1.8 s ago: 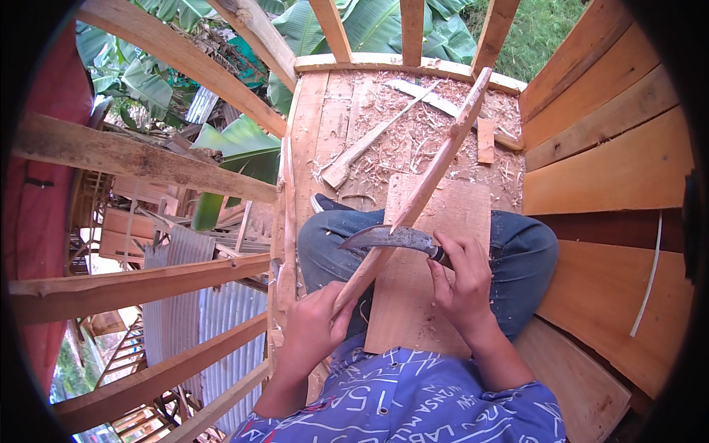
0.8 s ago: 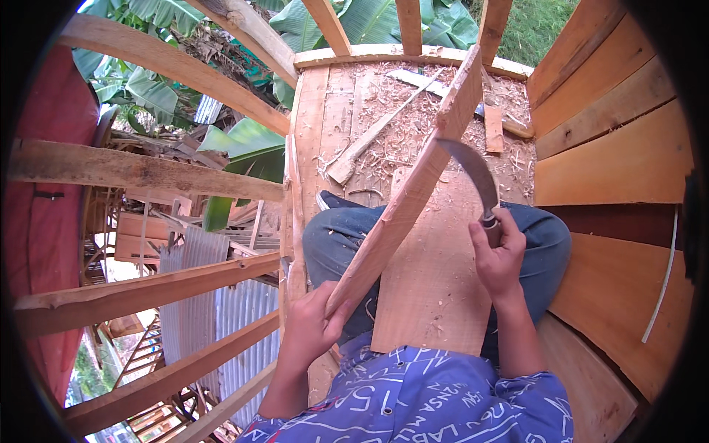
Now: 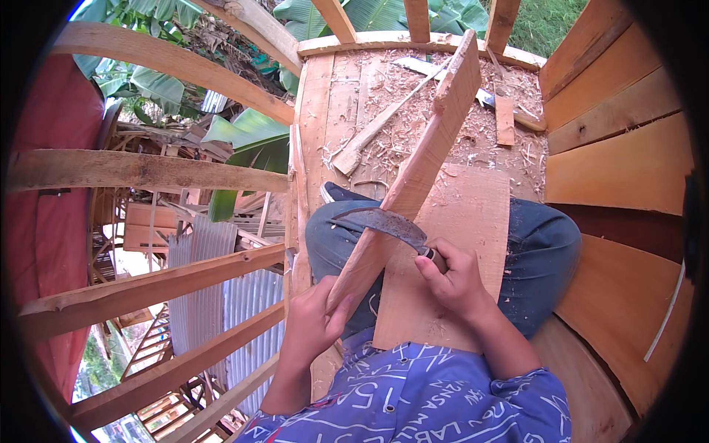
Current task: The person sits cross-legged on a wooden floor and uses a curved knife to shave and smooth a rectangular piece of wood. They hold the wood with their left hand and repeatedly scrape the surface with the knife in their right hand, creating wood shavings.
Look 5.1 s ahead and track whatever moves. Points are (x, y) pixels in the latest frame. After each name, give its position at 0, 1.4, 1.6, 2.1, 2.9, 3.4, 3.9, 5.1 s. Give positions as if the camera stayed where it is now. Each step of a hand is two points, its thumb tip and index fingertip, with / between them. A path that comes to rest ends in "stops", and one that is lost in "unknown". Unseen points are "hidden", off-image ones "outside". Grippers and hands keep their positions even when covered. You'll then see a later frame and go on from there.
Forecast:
curved knife: (397, 229) (400, 218) (401, 214) (440, 176) (422, 236) (552, 159) (415, 265) (549, 195)
notched wooden plank: (412, 186) (408, 187) (408, 187) (408, 190) (424, 189) (427, 192) (428, 191) (439, 200)
left hand: (351, 299)/(341, 288) (350, 296)/(340, 287) (347, 298)/(341, 281) (350, 300)/(344, 285) (363, 306)/(360, 292) (362, 308)/(361, 294) (365, 309)/(363, 293) (375, 330)/(373, 298)
right hand: (416, 261)/(424, 256) (412, 255)/(426, 261) (418, 246)/(433, 257) (446, 222)/(454, 239) (436, 259)/(458, 262) (542, 181)/(541, 215) (429, 280)/(455, 280) (546, 229)/(562, 254)

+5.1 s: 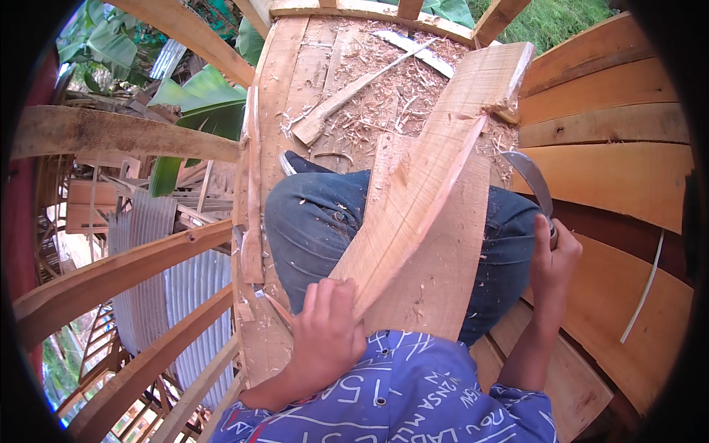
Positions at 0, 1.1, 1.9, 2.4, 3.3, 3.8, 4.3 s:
curved knife: (536, 186) (425, 247) (521, 177) (412, 219) (479, 184) (407, 184) (500, 142)
notched wooden plank: (427, 177) (420, 178) (414, 155) (406, 150) (400, 152) (394, 147) (394, 147)
left hand: (351, 318)/(351, 284) (351, 316)/(351, 283) (341, 307)/(339, 284) (345, 304)/(342, 273) (342, 298)/(340, 277) (338, 295)/(335, 271) (333, 295)/(330, 279)
right hand: (532, 218)/(543, 243) (443, 269)/(475, 277) (527, 200)/(534, 229) (431, 237)/(470, 245) (484, 207)/(498, 237) (422, 198)/(461, 209) (505, 164)/(512, 200)

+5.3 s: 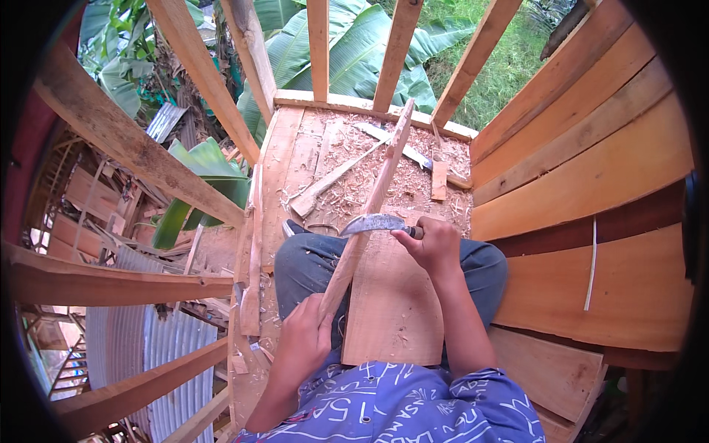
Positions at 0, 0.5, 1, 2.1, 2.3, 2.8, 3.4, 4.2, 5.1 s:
curved knife: (382, 224) (427, 239) (431, 167) (423, 301) (424, 310) (423, 305) (433, 297) (419, 301) (415, 297)
notched wooden plank: (370, 210) (375, 220) (371, 221) (397, 253) (398, 254) (397, 252) (398, 251) hidden (392, 245)
left hand: (328, 316)/(326, 301) (329, 327)/(328, 311) (329, 332)/(326, 317) (376, 351)/(371, 305) (373, 354)/(368, 304) stops
right hand: (399, 221)/(427, 235) (427, 254)/(439, 270) (433, 186)/(442, 214) (430, 310)/(449, 316) (431, 318)/(450, 323) (428, 309)/(463, 308) (444, 298)/(471, 306) (434, 301)/(460, 312) (423, 296)/(451, 305)

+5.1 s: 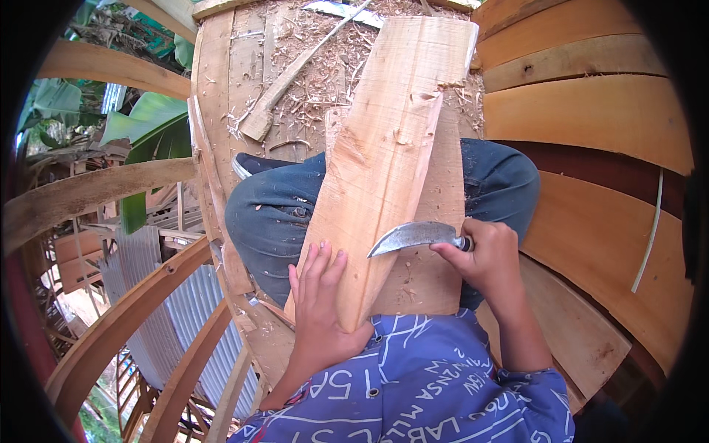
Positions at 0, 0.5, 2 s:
curved knife: (421, 235) (410, 193) (450, 77)
notched wooden plank: (379, 166) (371, 166) (307, 78)
left hand: (365, 319)/(344, 252) (357, 319)/(337, 252) (220, 113)/(231, 90)
right hand: (433, 238)/(469, 240) (440, 188)/(471, 200) (456, 108)/(456, 115)

